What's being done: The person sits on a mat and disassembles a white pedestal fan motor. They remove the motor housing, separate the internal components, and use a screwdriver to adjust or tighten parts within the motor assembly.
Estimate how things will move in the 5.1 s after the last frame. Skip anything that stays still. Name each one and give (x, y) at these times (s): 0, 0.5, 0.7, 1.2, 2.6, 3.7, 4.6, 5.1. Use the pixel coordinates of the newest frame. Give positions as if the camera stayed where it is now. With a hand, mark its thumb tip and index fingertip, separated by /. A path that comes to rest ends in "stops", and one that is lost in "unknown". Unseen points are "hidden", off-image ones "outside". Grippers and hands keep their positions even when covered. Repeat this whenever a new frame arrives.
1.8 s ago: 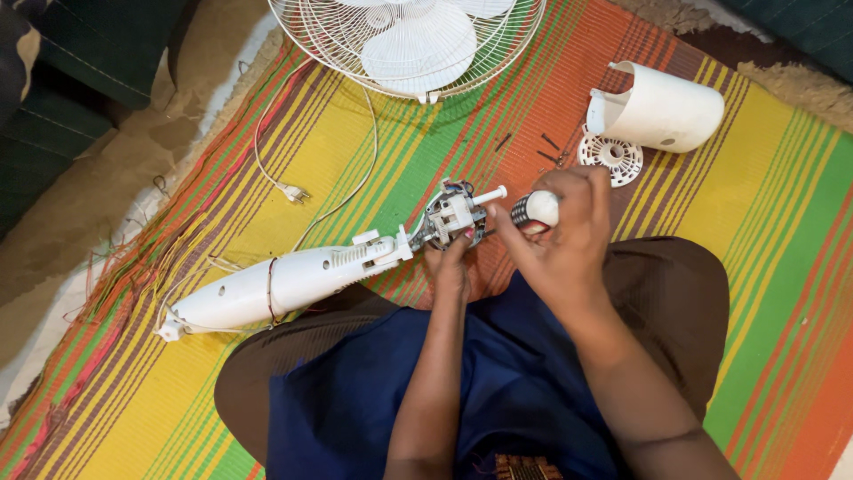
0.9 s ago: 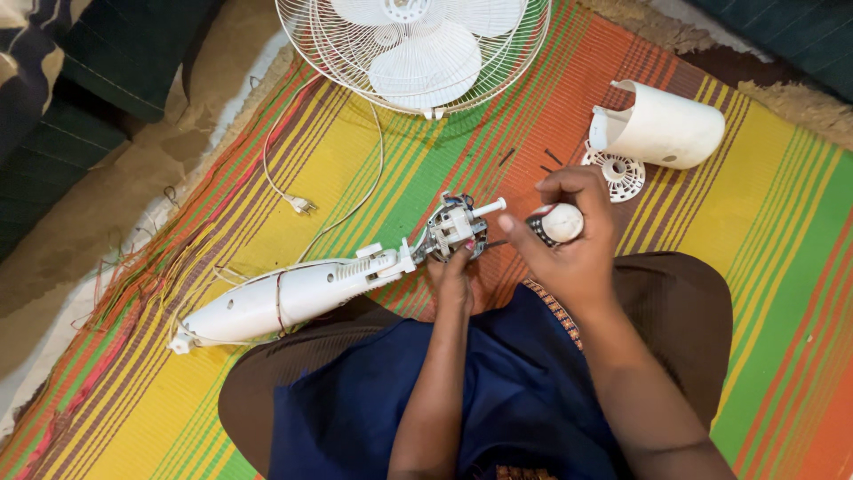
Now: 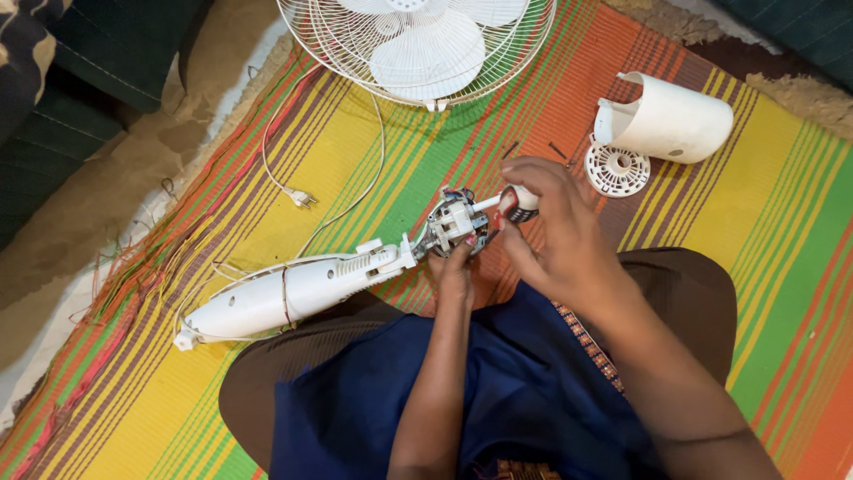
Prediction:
screwdriver with stars-and-stripes handle: (512, 209) (514, 202) (504, 215) (537, 211) (518, 219) (528, 206) (522, 220) (520, 214)
right hand: (505, 230)/(515, 179) (490, 208)/(531, 158) (500, 240)/(512, 180) (510, 206)/(559, 155) (490, 225)/(528, 174) (504, 191)/(551, 170) (512, 231)/(514, 192) (515, 212)/(534, 174)

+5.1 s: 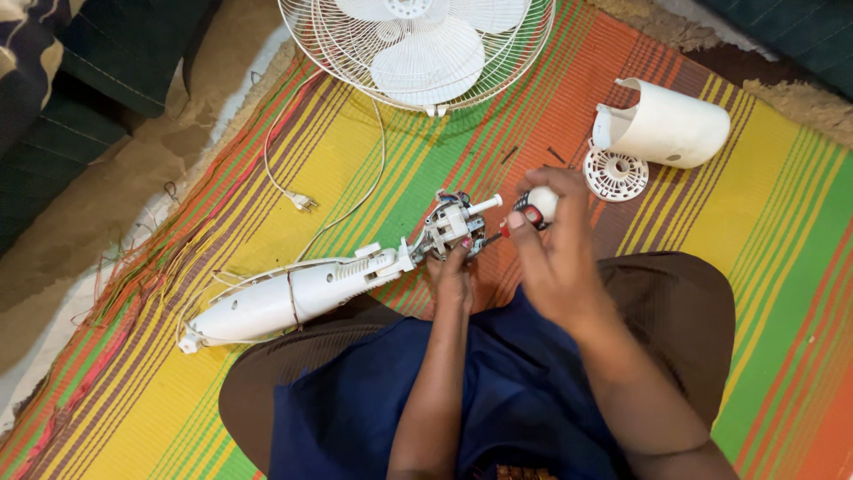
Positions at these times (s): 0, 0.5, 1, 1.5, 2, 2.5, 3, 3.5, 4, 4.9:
screwdriver with stars-and-stripes handle: (521, 216) (539, 214) (526, 216) (517, 222) (529, 236) (523, 215) (526, 212) (529, 228) (526, 226) (538, 223)
right hand: (516, 214)/(535, 177) (520, 196)/(558, 184) (510, 225)/(540, 195) (515, 237)/(519, 192) (507, 240)/(509, 227) (530, 228)/(532, 181) (505, 221)/(554, 178) (521, 237)/(568, 206) (525, 247)/(564, 215) (532, 225)/(590, 215)

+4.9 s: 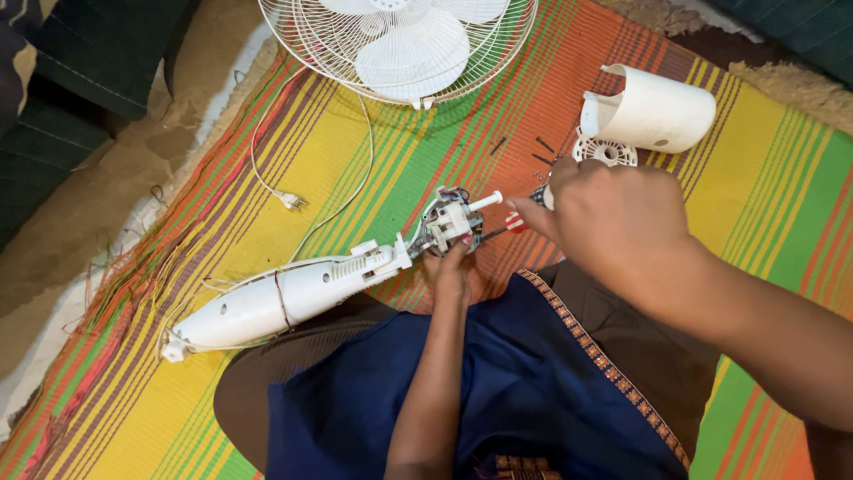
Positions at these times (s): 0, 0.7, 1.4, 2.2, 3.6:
screwdriver with stars-and-stripes handle: (528, 211) (525, 221) (551, 210) (551, 212) (521, 208)
white fan body with exposed motor: (336, 276) (338, 278) (339, 276) (346, 281) (350, 287)
left hand: (467, 239)/(447, 220) (472, 241)/(449, 218) (472, 236)/(445, 219) (472, 248)/(445, 225) (494, 255)/(471, 232)
right hand: (523, 213)/(580, 201) (515, 219)/(568, 197) (565, 201)/(602, 194) (572, 201)/(574, 197) (503, 184)/(497, 176)

